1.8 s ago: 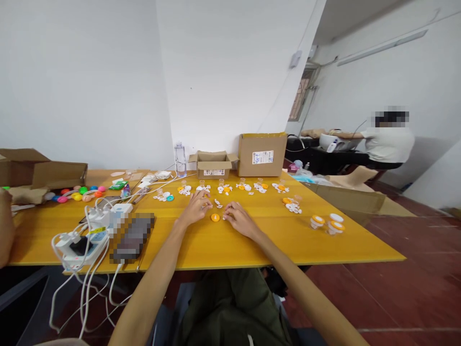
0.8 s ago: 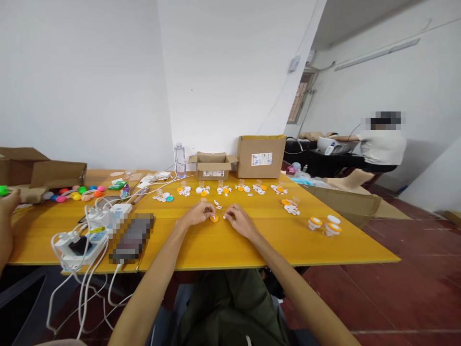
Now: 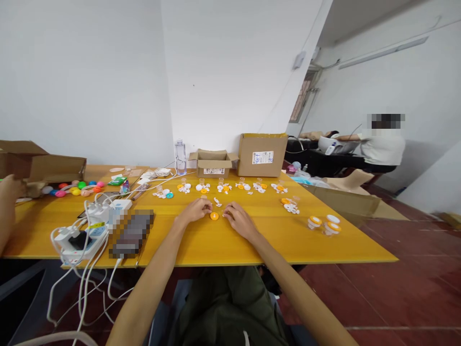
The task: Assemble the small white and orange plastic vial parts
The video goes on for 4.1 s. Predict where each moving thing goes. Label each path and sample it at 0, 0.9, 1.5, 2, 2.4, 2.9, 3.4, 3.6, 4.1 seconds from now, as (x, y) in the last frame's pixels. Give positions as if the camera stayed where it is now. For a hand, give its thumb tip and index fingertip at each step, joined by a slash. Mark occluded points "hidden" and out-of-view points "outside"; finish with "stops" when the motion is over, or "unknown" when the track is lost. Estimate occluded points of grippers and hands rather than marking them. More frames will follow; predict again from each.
left hand: (208, 211)/(211, 214) (216, 219)/(215, 216) (217, 220)/(217, 217) (218, 219)/(217, 216) (219, 218)/(217, 216) (215, 214)/(216, 216) (216, 215)/(218, 215) (218, 217)/(218, 214) (218, 219)/(217, 216)

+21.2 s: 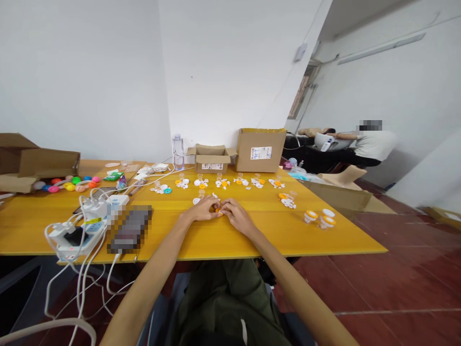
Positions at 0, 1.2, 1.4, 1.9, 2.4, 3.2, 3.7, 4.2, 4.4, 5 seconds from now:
left hand: (220, 215)/(218, 212) (220, 215)/(218, 212) (220, 215)/(218, 212) (220, 215)/(218, 212) (220, 215)/(219, 212) (215, 213)/(218, 210) (209, 212)/(218, 208) (206, 209)/(212, 210) (206, 208)/(211, 211) (205, 205)/(211, 208)

